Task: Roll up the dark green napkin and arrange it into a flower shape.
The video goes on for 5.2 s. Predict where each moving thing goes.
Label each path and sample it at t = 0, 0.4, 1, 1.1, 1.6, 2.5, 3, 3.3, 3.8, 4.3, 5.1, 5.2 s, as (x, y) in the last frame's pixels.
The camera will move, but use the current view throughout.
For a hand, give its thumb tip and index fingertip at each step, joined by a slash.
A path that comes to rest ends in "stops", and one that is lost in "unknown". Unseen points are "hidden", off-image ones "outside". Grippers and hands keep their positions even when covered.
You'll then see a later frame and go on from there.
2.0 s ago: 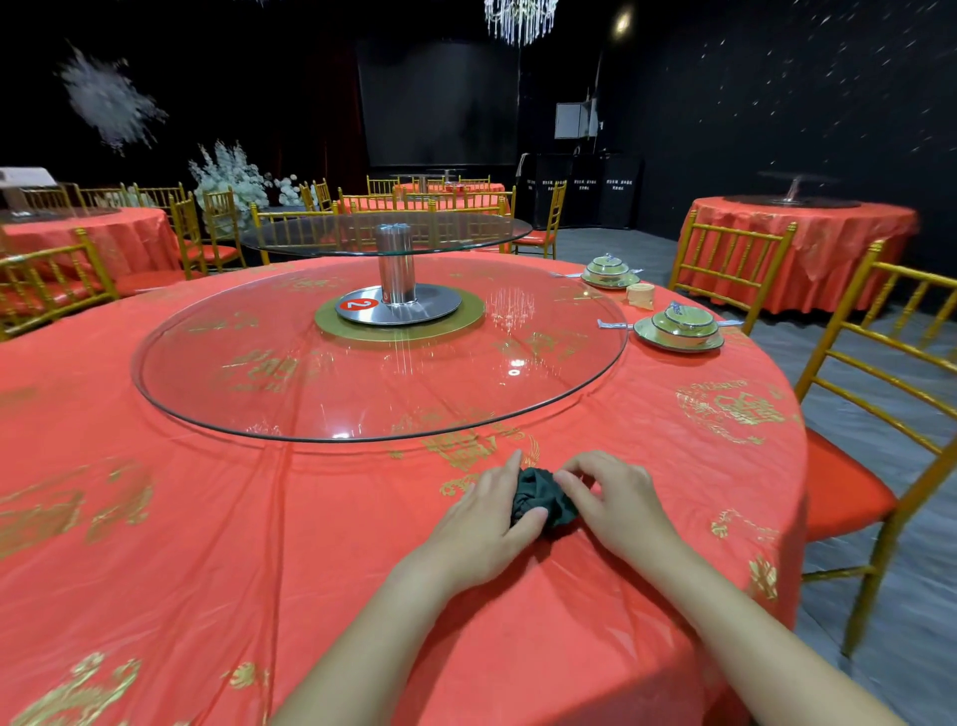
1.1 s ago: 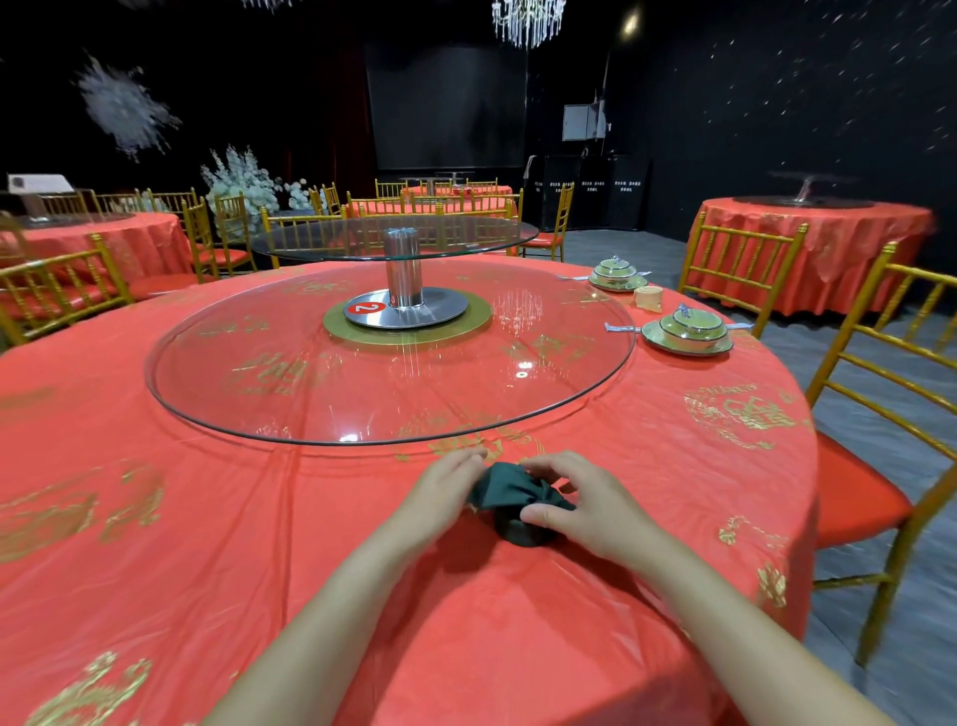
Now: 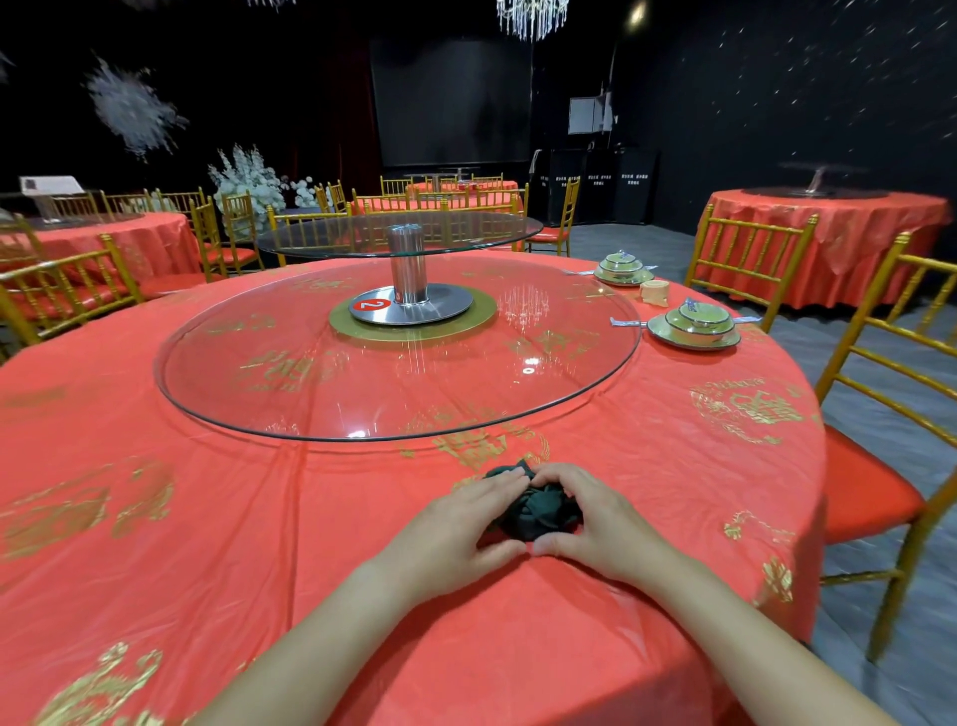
dark green cloth napkin: (535, 506) (524, 488) (524, 499) (525, 508) (537, 503) (550, 504) (551, 507) (527, 514) (500, 512) (500, 520) (527, 511) (519, 510)
left hand: (518, 537)/(535, 471) (513, 504)/(521, 458) (521, 492)/(520, 498) (519, 494)/(514, 504) (561, 525)/(539, 457) (562, 532)/(546, 455) (563, 529)/(545, 468) (522, 447)/(527, 432) (490, 469)/(474, 493) (465, 479)/(446, 502) (495, 477)/(503, 452) (472, 473)/(475, 453)
right hand: (527, 552)/(525, 485) (528, 515)/(526, 465) (533, 472)/(542, 483) (529, 480)/(540, 495) (538, 479)/(559, 496) (561, 476)/(588, 494) (564, 479)/(580, 485) (532, 472)/(518, 435) (498, 536)/(504, 447) (478, 550)/(501, 455) (521, 558)/(518, 457) (513, 538)/(513, 453)

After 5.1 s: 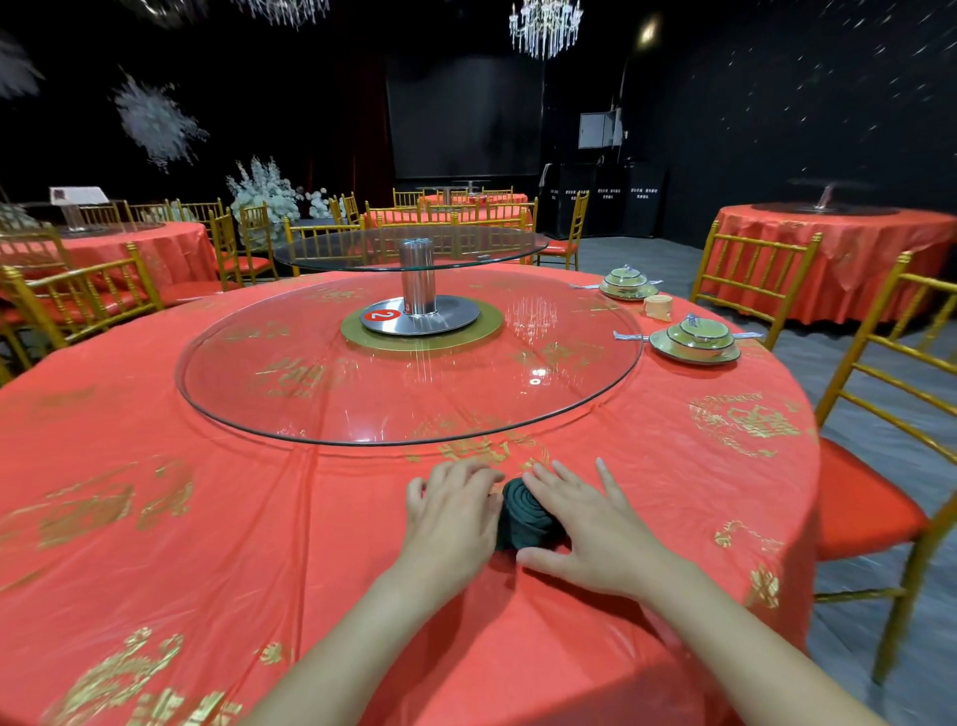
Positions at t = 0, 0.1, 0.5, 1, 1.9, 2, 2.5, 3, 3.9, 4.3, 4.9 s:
dark green cloth napkin: (525, 515) (517, 514) (504, 522) (536, 510) (546, 511) (544, 514) (548, 519) (534, 518) (521, 519) (519, 523) (503, 501)
left hand: (495, 482)/(504, 459) (473, 478)/(477, 460) (474, 483)/(465, 498) (523, 517)/(509, 462) (564, 532)/(538, 495) (567, 534)/(539, 497) (565, 543)/(530, 500) (550, 576)/(507, 451) (502, 493)/(487, 495) (521, 488)/(503, 503) (505, 487)/(504, 491)
right hand: (517, 558)/(518, 464) (511, 541)/(513, 459) (506, 539)/(490, 472) (571, 469)/(591, 425) (560, 479)/(569, 496) (548, 483)/(563, 500) (564, 503)/(598, 520) (569, 467)/(572, 482) (525, 486)/(563, 514) (519, 494)/(542, 505) (545, 444)/(550, 459)

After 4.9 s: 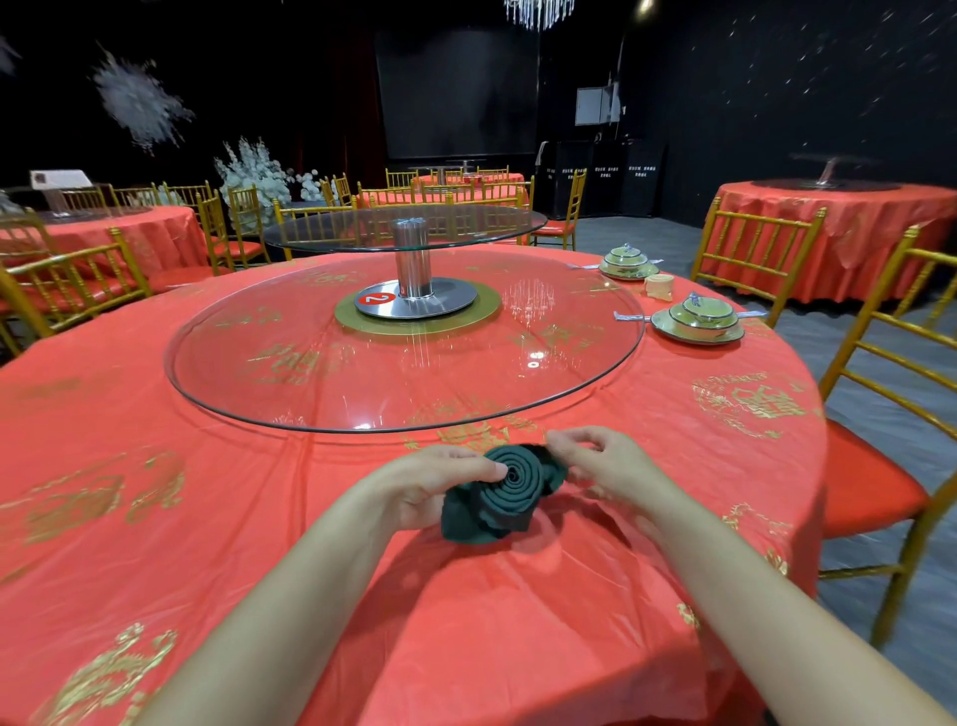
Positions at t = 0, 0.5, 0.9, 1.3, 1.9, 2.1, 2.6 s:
dark green cloth napkin: (505, 488) (558, 413) (647, 397) (697, 362) stops
left hand: (507, 474)/(506, 478) (571, 420)/(546, 402) (641, 393)/(637, 390) (691, 360)/(686, 368) (687, 367)/(678, 370) (674, 365)/(670, 363) (669, 366)/(663, 369)
right hand: (548, 429)/(552, 444) (563, 427)/(555, 422) (657, 394)/(647, 383) (699, 350)/(697, 355) (717, 347)/(736, 348) (715, 346)/(712, 340) (693, 369)/(702, 344)

